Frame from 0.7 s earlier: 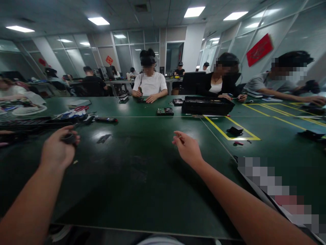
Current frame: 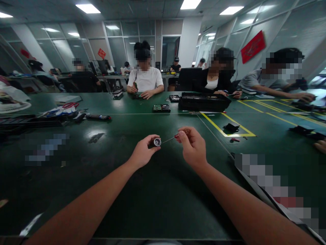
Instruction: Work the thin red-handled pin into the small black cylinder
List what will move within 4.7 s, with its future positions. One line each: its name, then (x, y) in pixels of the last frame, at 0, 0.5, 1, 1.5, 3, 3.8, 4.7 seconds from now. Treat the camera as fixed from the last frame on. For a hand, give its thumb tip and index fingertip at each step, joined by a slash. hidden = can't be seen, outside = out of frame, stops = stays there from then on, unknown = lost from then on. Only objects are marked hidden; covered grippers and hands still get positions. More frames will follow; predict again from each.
thin red-handled pin: (173, 137) (172, 137) (171, 137) (171, 138) (170, 137) (170, 136) (178, 129)
right hand: (180, 132)/(177, 133) (176, 133)/(175, 134) (175, 134)/(174, 135) (174, 135)/(173, 135) (175, 134)/(172, 133) (175, 133)/(173, 133) (183, 127)/(181, 126)

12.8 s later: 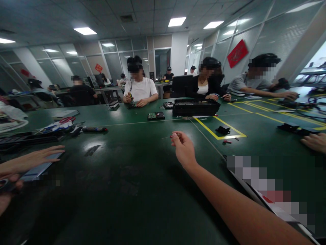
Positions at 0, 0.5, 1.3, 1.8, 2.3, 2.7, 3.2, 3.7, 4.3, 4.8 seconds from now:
small black cylinder with silver rim: hidden (45, 167) (108, 148) (145, 152) (155, 158) (153, 160) (156, 158) (154, 157) (152, 155) (150, 152)
thin red-handled pin: (171, 137) (171, 136) (172, 136) (172, 135) (172, 135) (171, 135) (172, 135) (171, 134) (163, 146) (163, 146)
right hand: (174, 134)/(171, 134) (174, 134)/(171, 134) (174, 134)/(172, 133) (175, 133)/(172, 132) (175, 132)/(173, 132) (175, 133)/(173, 132) (175, 133)/(173, 132) (176, 132)/(174, 131) (165, 142)/(164, 143) (164, 142)/(165, 140)

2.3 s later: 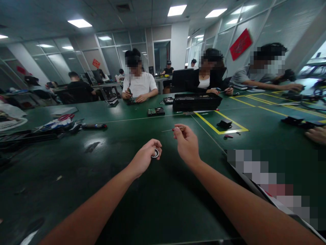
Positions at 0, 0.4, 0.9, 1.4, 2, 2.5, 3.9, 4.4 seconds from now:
thin red-handled pin: (172, 130) (171, 130) (172, 130) (172, 129) (163, 142) (163, 141) (162, 141) (167, 140)
left hand: (157, 154)/(161, 148) (155, 155)/(159, 149) (157, 156)/(161, 147) (156, 153)/(159, 146) (157, 155)/(155, 148) (158, 153)/(156, 145) (155, 153)/(155, 150) (155, 151)/(155, 148)
right hand: (175, 127)/(174, 127) (175, 128)/(173, 127) (175, 128)/(173, 127) (176, 127)/(174, 126) (165, 137)/(164, 138) (164, 137)/(165, 136) (165, 137)/(165, 137) (174, 131)/(171, 135)

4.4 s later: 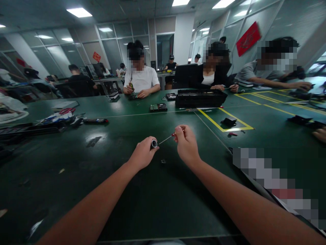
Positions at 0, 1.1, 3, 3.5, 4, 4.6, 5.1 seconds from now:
small black cylinder with silver rim: (153, 144) (161, 167) hidden hidden (36, 161) (149, 140) (155, 146)
left hand: (157, 147)/(157, 144) (166, 173)/(167, 169) unknown
right hand: (178, 127)/(175, 131) (176, 128)/(174, 128) (176, 127)/(173, 128) (177, 127)/(173, 127) (175, 127)/(172, 126) (173, 128)/(172, 130) (171, 132)/(169, 134)

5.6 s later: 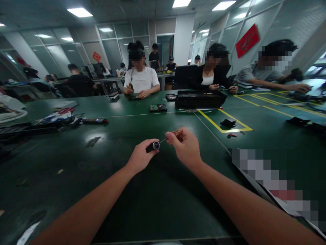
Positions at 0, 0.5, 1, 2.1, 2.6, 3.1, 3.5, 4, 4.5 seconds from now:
right hand: (167, 133)/(171, 137) (167, 133)/(173, 144) (166, 136)/(165, 139) (168, 133)/(166, 136) (170, 133)/(167, 135) (171, 134)/(167, 133) (167, 136)/(166, 130) (171, 133)/(167, 137) (176, 128)/(173, 133)

